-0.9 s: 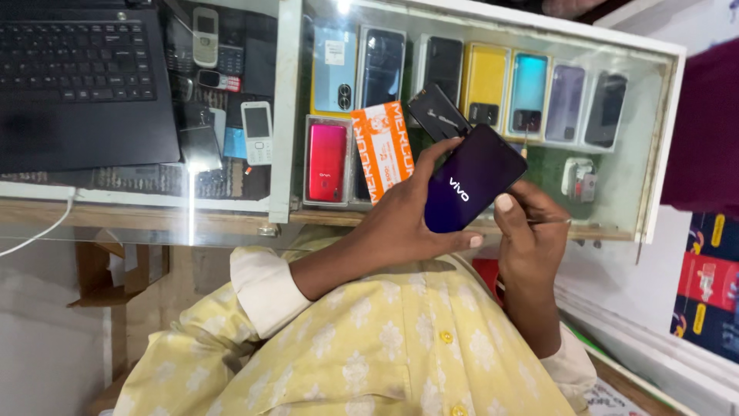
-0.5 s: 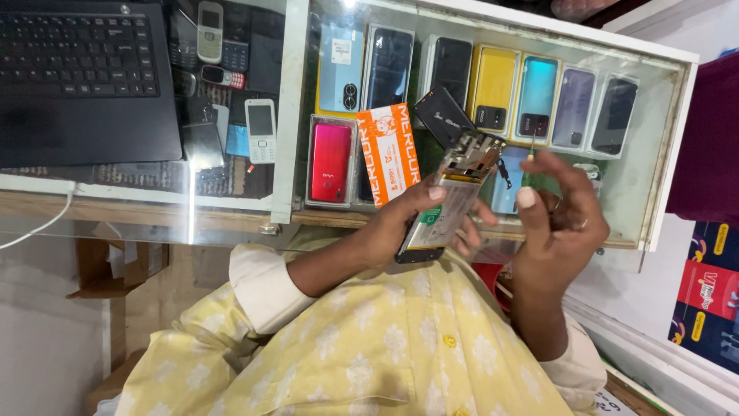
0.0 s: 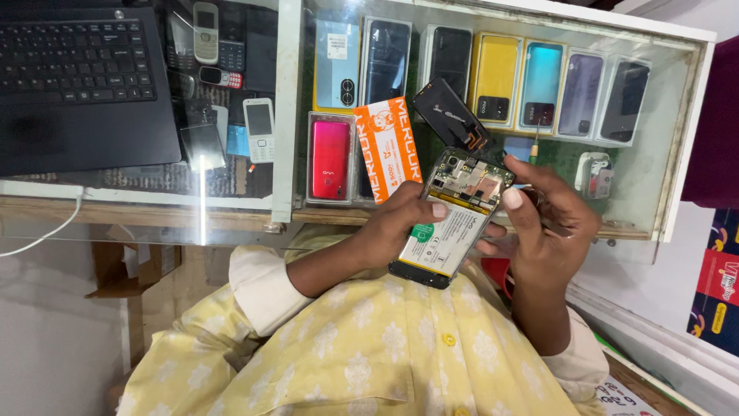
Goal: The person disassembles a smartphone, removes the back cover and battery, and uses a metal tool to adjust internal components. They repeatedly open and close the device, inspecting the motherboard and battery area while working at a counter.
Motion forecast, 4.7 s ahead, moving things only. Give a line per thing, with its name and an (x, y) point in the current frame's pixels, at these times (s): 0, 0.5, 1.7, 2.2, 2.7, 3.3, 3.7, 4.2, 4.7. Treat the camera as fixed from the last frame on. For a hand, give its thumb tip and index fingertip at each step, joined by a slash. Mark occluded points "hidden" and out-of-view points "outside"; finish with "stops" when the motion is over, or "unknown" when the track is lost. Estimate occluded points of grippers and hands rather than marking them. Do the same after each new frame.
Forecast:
opened Vivo smartphone: (451, 217) (458, 208) (466, 196) (469, 196) (435, 207) (451, 124) (451, 126) (448, 128) (433, 123)
left hand: (441, 214)/(480, 196) (452, 204)/(466, 204) (455, 216)/(472, 181) (454, 217)/(474, 184) (468, 184)/(449, 214) (433, 145)/(431, 99) (462, 191)/(415, 84) (465, 191)/(419, 99) (452, 190)/(410, 103)
right hand: (510, 191)/(518, 163) (484, 211)/(506, 153) (478, 211)/(479, 166) (496, 204)/(485, 161) (490, 179)/(485, 174) (484, 180)/(481, 164) (478, 191)/(485, 183) (482, 185)/(490, 187) (482, 182)/(478, 178)

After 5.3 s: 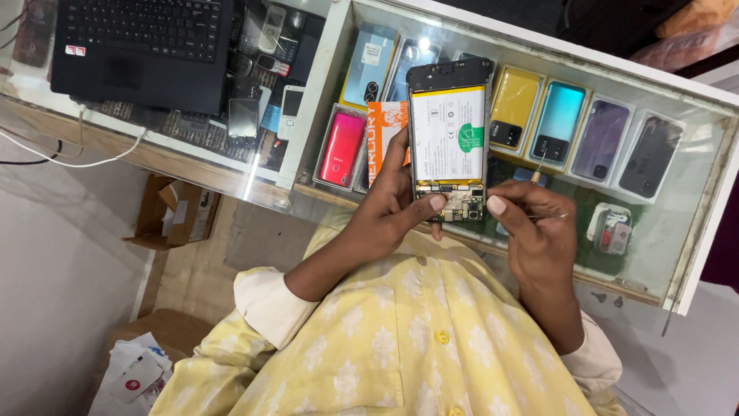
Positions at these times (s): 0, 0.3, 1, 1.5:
left hand: (442, 199)/(422, 118) (437, 203)/(428, 131) stops
right hand: (493, 204)/(493, 194) (493, 209)/(490, 204) stops

